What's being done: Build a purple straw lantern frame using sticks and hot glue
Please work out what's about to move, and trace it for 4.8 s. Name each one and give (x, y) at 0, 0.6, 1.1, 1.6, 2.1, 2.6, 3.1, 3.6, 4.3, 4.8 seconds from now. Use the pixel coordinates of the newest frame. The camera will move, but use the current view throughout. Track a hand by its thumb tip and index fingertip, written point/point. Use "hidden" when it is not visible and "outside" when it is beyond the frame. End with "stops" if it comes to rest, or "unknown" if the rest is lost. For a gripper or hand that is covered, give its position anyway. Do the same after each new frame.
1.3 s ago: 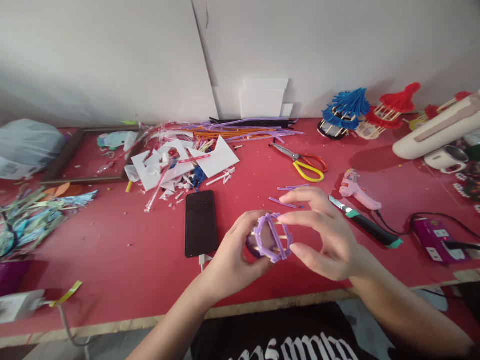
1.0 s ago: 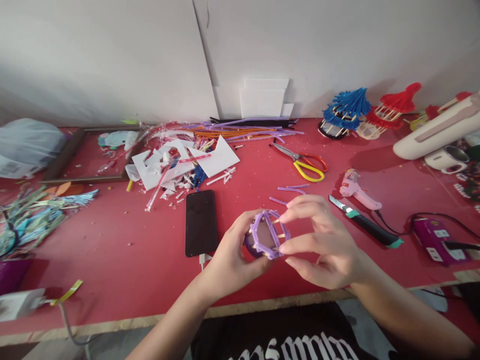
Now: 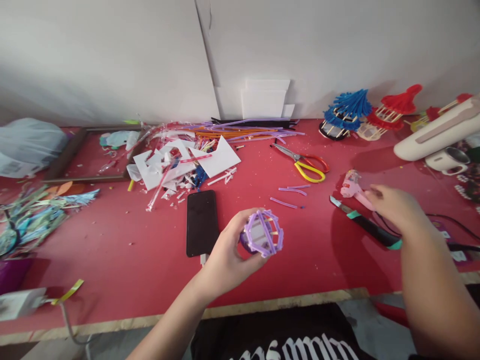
purple lantern frame: (263, 233) (262, 235) (263, 240) (264, 241) (264, 241) (274, 237) (274, 239) (273, 239) stops
pink hot glue gun: (357, 191) (363, 181) (354, 230) (349, 230) (345, 230) (356, 256) (339, 251) (336, 249) (358, 244) (348, 241)
left hand: (265, 250)/(262, 215) (271, 249)/(265, 214) (272, 256)/(267, 217) (273, 258)/(269, 217) (273, 258)/(269, 219) (275, 252)/(278, 219) (273, 255)/(277, 218) (272, 254)/(278, 218) (272, 251)/(272, 218) (272, 252)/(273, 219)
right hand: (365, 189)/(367, 195) (358, 191)/(366, 192) (343, 237)/(340, 238) (341, 239)/(351, 245) (340, 237)/(358, 243) (333, 245)/(337, 253) (332, 250)/(334, 252) (333, 252)/(336, 254) (341, 243)/(349, 247) (339, 246)/(352, 250)

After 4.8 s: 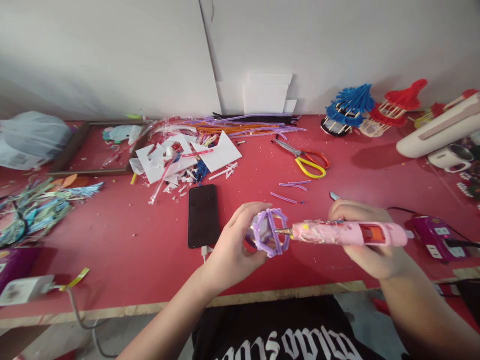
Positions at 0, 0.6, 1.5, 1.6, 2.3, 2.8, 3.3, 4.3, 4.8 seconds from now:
pink hot glue gun: (347, 233) (345, 233) (354, 194) (355, 191) (360, 190) stops
short purple straw piece: (299, 182) (299, 182) (299, 182) (299, 182) (299, 182) (299, 182) (298, 183) (259, 209) (260, 220)
left hand: (271, 244)/(273, 212) (271, 244)/(273, 212) (267, 245)/(266, 212) (267, 246)/(267, 212) (267, 246)/(271, 213) (265, 242)/(266, 211) (270, 244)/(257, 199) (247, 218)/(248, 214) (246, 223)/(250, 227)

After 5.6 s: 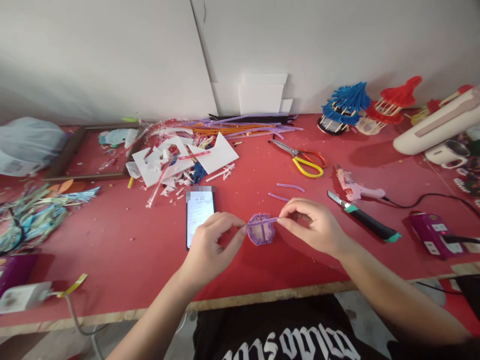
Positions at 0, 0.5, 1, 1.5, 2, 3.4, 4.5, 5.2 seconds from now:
left hand: (241, 228)/(245, 233) (243, 229)/(243, 237) (243, 230)/(243, 240) (244, 230)/(244, 240) (244, 231)/(244, 240) (204, 254)/(198, 255) (201, 257)/(203, 245) (213, 257)/(199, 233)
right hand: (280, 219)/(283, 223) (275, 223)/(280, 227) (274, 225)/(282, 229) (274, 225)/(282, 229) (274, 226)/(282, 230) (293, 216)/(296, 224) (298, 212)/(303, 223) (335, 192)/(334, 194)

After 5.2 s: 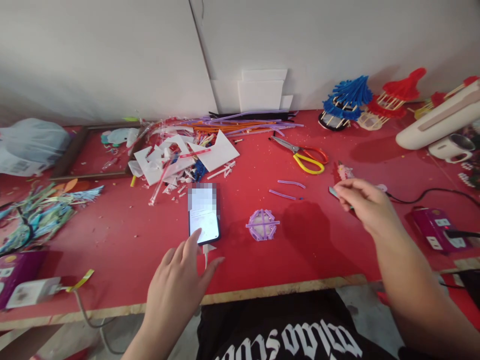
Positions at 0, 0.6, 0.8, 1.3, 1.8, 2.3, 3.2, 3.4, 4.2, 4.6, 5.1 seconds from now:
pink hot glue gun: (348, 175) (355, 183) (353, 183) (336, 196) (306, 221) (304, 219) (354, 181) (358, 182) stops
short purple straw piece: (283, 195) (283, 195) (283, 195) (283, 195) (283, 195) (283, 195) (283, 195) (283, 195) (271, 206) (266, 225) (265, 223)
left hand: (215, 252)/(201, 230) (262, 242)/(248, 200) (259, 239)/(249, 203) (267, 239)/(247, 211) (265, 237)/(245, 215) (265, 237)/(245, 216) (266, 238)/(244, 217) (267, 238)/(245, 217) (249, 226)/(243, 211) (254, 230)/(256, 232) (247, 226)/(248, 233)
right hand: (335, 187)/(335, 189) (370, 190)/(362, 175) (366, 189)/(356, 173) unknown

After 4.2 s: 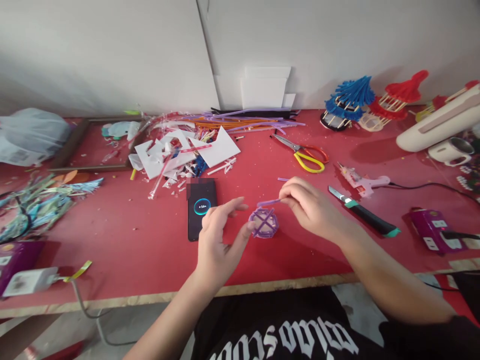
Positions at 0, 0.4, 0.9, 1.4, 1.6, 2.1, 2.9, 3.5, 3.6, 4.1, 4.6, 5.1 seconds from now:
pink hot glue gun: (361, 182) (361, 182) (361, 182) (361, 182) (361, 182) (361, 182) (361, 182) (361, 182) (361, 182) (361, 182) (358, 182) (348, 217)
short purple straw piece: (271, 202) (265, 221) (264, 219) (264, 219) (264, 220) (264, 220) (264, 220) (264, 220) (263, 220) (265, 220) (274, 218) (275, 217)
left hand: (247, 222)/(243, 206) (253, 225)/(255, 227) (246, 221)/(247, 229) (245, 221)/(245, 232) (244, 220)/(245, 231) (245, 221)/(245, 232) (244, 223)/(245, 232) (245, 222)/(245, 231) (245, 222)/(245, 231) (243, 219)/(247, 219) (265, 221)/(268, 217) (266, 220)/(269, 217)
right hand: (285, 198)/(281, 204) (280, 220)/(276, 224) (281, 217)/(277, 219) (280, 216)/(288, 214) (278, 218)/(288, 216) (278, 219)/(288, 216) (278, 218)/(286, 214) (277, 217)/(284, 214) (278, 215)/(282, 211) (368, 179)/(364, 169) (374, 185)/(361, 171) (339, 220)/(338, 209)

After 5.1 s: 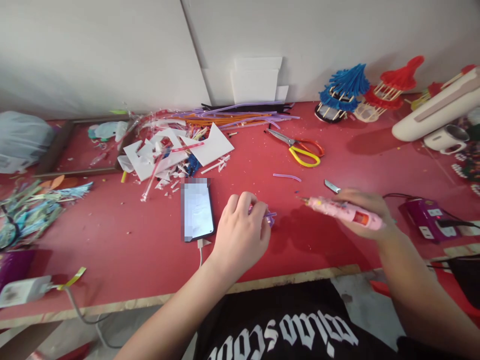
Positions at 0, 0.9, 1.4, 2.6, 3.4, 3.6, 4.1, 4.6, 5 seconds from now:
purple lantern frame: (268, 217) (265, 216) (265, 216) (263, 217) (259, 219) (262, 219) (259, 216) stops
pink hot glue gun: (343, 212) (313, 228) (314, 227) (316, 218) (301, 217) (309, 213) stops
short purple straw piece: (271, 214) hidden hidden hidden (260, 217) (264, 217) (260, 214) stops
left hand: (262, 217)/(265, 215) (262, 217)/(265, 217) (261, 217)/(264, 216) (267, 228)/(267, 217) (261, 230)/(240, 203) (255, 231)/(243, 205) (245, 219)/(241, 197) (250, 233)/(247, 200) (257, 231)/(248, 201)
right hand: (335, 214)/(334, 204) (313, 224)/(311, 225) (316, 223)/(316, 226) (320, 219)/(315, 215) (323, 219)/(306, 205) (319, 212)/(305, 202) (277, 218)/(265, 220) (277, 218)/(261, 220) (280, 217)/(261, 220)

